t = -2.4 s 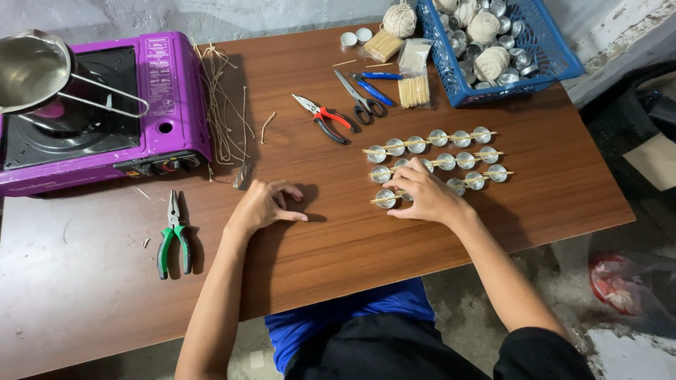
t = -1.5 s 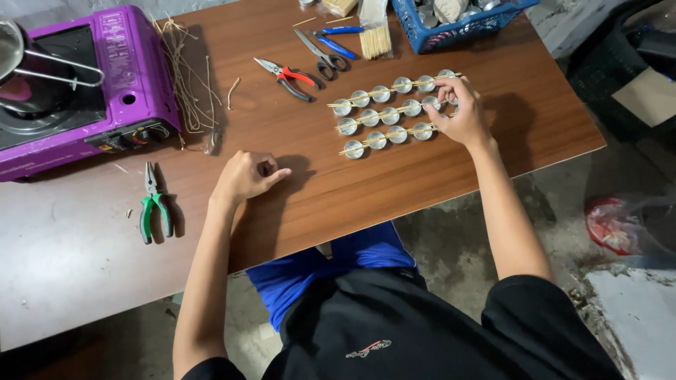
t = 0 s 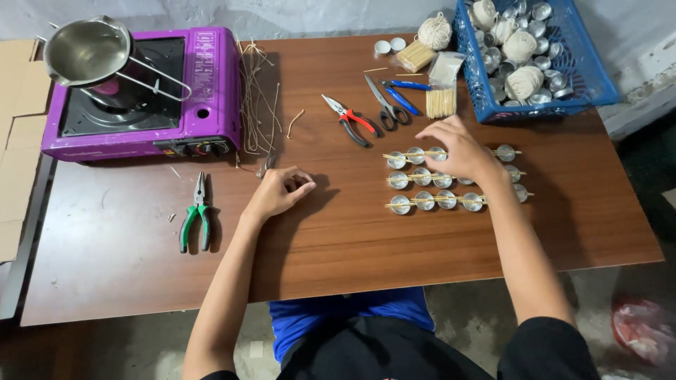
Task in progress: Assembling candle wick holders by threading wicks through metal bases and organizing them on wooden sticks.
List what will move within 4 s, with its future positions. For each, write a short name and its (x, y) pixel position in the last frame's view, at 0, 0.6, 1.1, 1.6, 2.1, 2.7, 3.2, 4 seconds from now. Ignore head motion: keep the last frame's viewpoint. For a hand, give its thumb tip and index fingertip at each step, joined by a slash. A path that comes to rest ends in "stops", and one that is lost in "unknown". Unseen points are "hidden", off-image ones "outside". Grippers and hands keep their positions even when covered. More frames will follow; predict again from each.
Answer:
metal tealight cup with wick sticks: (396, 159) (396, 159) (395, 160) (395, 161) (394, 160) (387, 161) (318, 168) (293, 155)
left hand: (312, 187)/(310, 180) (311, 190)/(311, 184) (310, 190)/(311, 184) (311, 191)/(311, 185) (324, 180)/(323, 172) (319, 174)/(320, 165) (302, 186)/(294, 163) (304, 163)/(278, 140)
right hand: (427, 158)/(422, 140) (406, 166)/(400, 149) (399, 161)/(404, 160) (399, 162)/(403, 160) (410, 160)/(405, 146) (395, 170)/(389, 155) (328, 178)/(322, 162) (322, 165)/(322, 154)

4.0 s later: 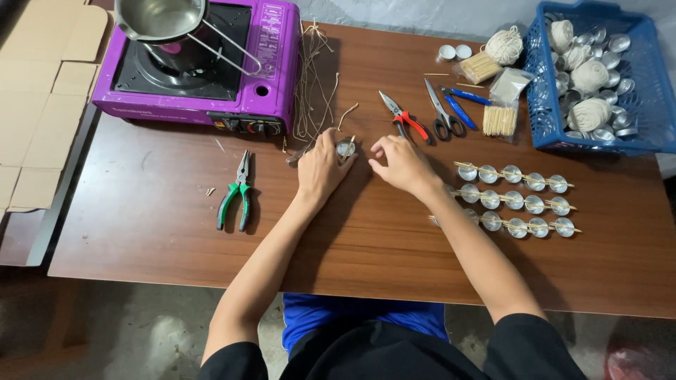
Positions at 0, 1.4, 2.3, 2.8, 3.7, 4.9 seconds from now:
metal tealight cup with wick sticks: (447, 193) (447, 193) (447, 193) (445, 192) (443, 190) (361, 192)
left hand: (355, 160)/(333, 131) (340, 166)/(343, 144) (340, 160)/(334, 140) (339, 159)/(333, 141) (330, 169)/(315, 164) (354, 207)/(349, 183)
right hand: (373, 165)/(375, 153) (352, 171)/(354, 138) (356, 158)/(357, 134) (379, 155)/(376, 143) (450, 206)/(445, 186) (373, 186)/(377, 182)

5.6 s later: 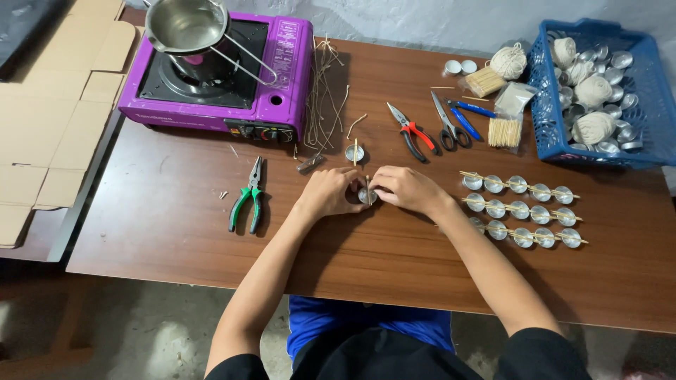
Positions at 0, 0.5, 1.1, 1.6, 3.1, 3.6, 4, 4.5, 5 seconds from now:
metal tealight cup with wick sticks: (367, 195) (358, 193) (353, 190) stops
left hand: (363, 209)/(360, 186) (355, 208)/(351, 186) (352, 203)/(349, 182) (351, 203)/(348, 183) (347, 196)/(348, 178) (348, 198)/(348, 179) (345, 197)/(344, 179) (343, 198)/(344, 178) (325, 205)/(323, 189)
right hand: (376, 194)/(376, 189) (367, 193)/(368, 189) (361, 189)/(362, 185) (359, 189)/(362, 186) (363, 197)/(362, 180) (362, 197)/(362, 181) (360, 197)/(360, 181) (367, 201)/(367, 183) (461, 243)/(465, 216)

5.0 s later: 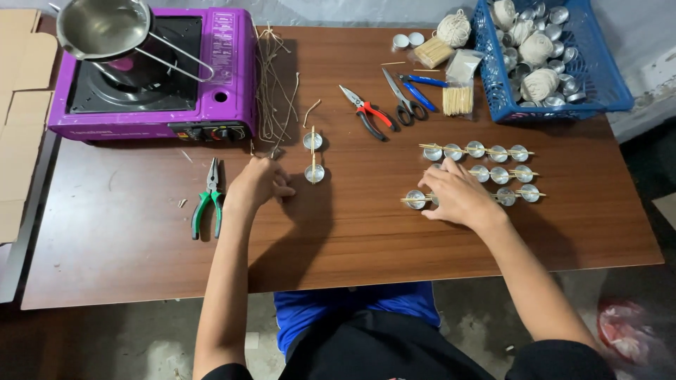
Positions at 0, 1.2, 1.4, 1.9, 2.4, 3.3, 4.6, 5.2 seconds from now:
metal tealight cup with wick sticks: (415, 199) (415, 199) (328, 209) (319, 206) stops
metal tealight cup with wick sticks: (443, 197) (443, 197) (443, 197) (443, 197) (443, 197) (443, 197) (413, 202) (361, 201)
left hand: (289, 199)/(285, 182) (311, 232)/(302, 205) (321, 232)/(311, 204) (314, 219)/(306, 204) (310, 218)/(302, 203) (295, 218)/(296, 198) (294, 202)/(293, 190) (293, 202)/(293, 192)
right hand: (425, 216)/(426, 189) (345, 217)/(338, 193) (341, 223)/(339, 205) (329, 210)/(323, 200) (325, 207)/(319, 198) (400, 207)/(398, 194) (421, 216)/(424, 197) (375, 218)/(364, 177)

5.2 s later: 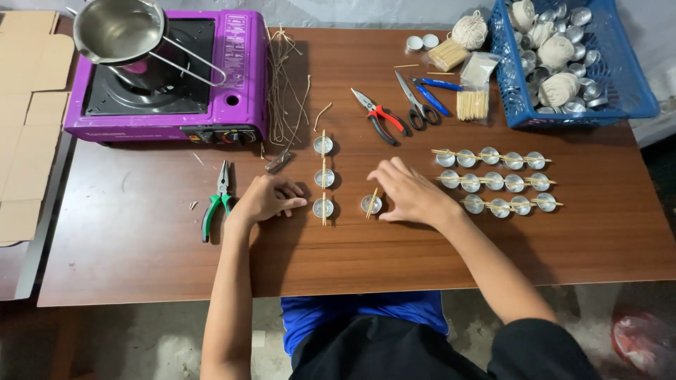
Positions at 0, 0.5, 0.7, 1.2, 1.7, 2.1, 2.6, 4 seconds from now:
metal tealight cup with wick sticks: (371, 205) (370, 202) (364, 203) (354, 206) stops
red-handled pliers: (377, 112) (377, 112) (377, 112) (377, 112) (377, 112) (377, 112) (377, 112) (388, 82)
left hand: (303, 205)/(302, 195) (365, 239)/(357, 231) (368, 252)/(357, 251) (366, 249)/(355, 249) (364, 249)/(355, 250) (314, 181)/(310, 188) (294, 154)/(296, 166) (306, 158)/(303, 168)
right hand: (384, 222)/(374, 181) (371, 215)/(377, 196) (369, 215)/(370, 196) (360, 217)/(360, 199) (361, 218)/(361, 198) (419, 185)/(422, 167) (448, 165)/(452, 145) (396, 117)/(430, 92)

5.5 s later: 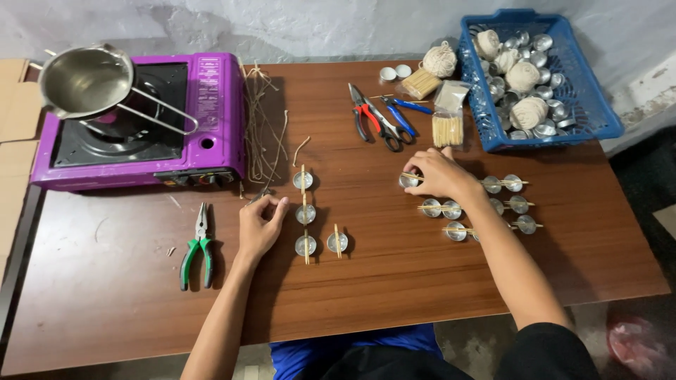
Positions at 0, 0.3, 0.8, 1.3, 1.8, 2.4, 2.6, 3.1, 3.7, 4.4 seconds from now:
metal tealight cup with wick sticks: (409, 179) (372, 178) (371, 178) (331, 177) (325, 177) (329, 178) stops
right hand: (407, 193)/(408, 173) (374, 193)/(370, 171) (374, 192)/(376, 169) (340, 188)/(334, 171) (340, 192)/(335, 162) (343, 170)/(344, 168) (342, 167)/(344, 166) (329, 173)/(333, 171) stops

